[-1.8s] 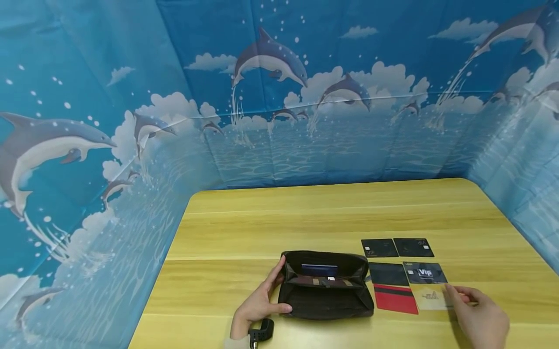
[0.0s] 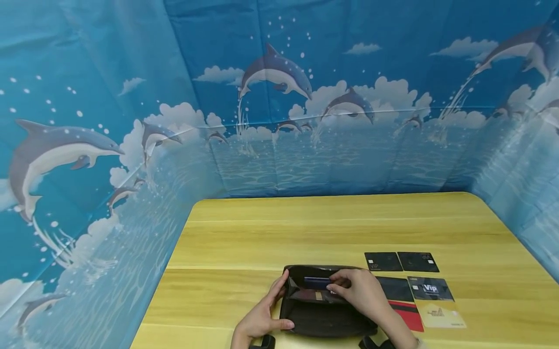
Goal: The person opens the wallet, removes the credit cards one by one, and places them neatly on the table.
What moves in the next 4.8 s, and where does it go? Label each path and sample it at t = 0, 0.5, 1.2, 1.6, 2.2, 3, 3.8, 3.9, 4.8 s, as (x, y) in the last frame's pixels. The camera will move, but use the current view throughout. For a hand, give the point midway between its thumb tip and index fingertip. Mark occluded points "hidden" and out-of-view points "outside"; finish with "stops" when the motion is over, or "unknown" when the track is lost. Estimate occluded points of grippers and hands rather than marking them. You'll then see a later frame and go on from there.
right hand: (337, 287) (337, 290) (339, 286) (340, 285) (341, 282) (340, 281) (341, 281) (341, 281) (344, 278)

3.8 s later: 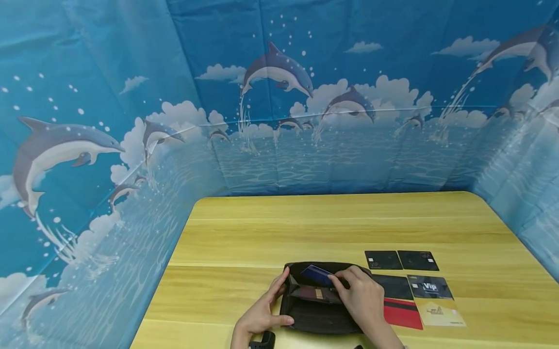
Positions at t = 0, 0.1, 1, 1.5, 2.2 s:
blue credit card: (320, 275) (320, 276) (322, 273) (327, 279) (328, 285)

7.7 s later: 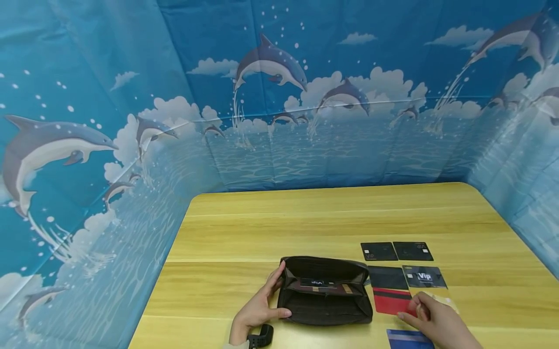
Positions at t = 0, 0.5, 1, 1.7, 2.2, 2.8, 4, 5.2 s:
right hand: (409, 314) (352, 278) (335, 273) (330, 281) (329, 284) (329, 283) (331, 285) (331, 273)

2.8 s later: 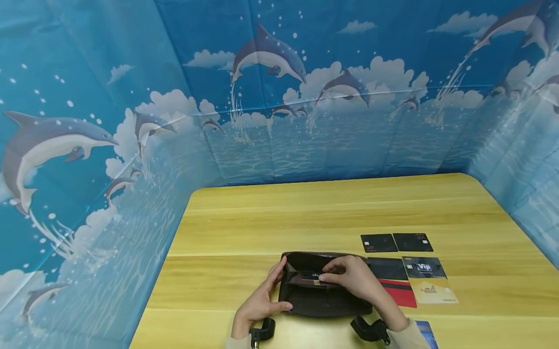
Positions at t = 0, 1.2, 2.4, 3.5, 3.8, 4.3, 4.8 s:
right hand: (329, 275) (331, 278) (332, 266) stops

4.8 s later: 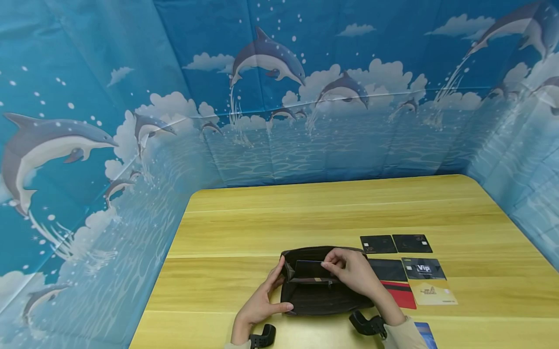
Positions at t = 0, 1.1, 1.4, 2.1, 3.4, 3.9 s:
black VIP card: (314, 269) (315, 266) (316, 266) (321, 261) (381, 249) (408, 265)
right hand: (332, 266) (333, 265) (333, 260) (341, 253) (402, 242) (431, 256)

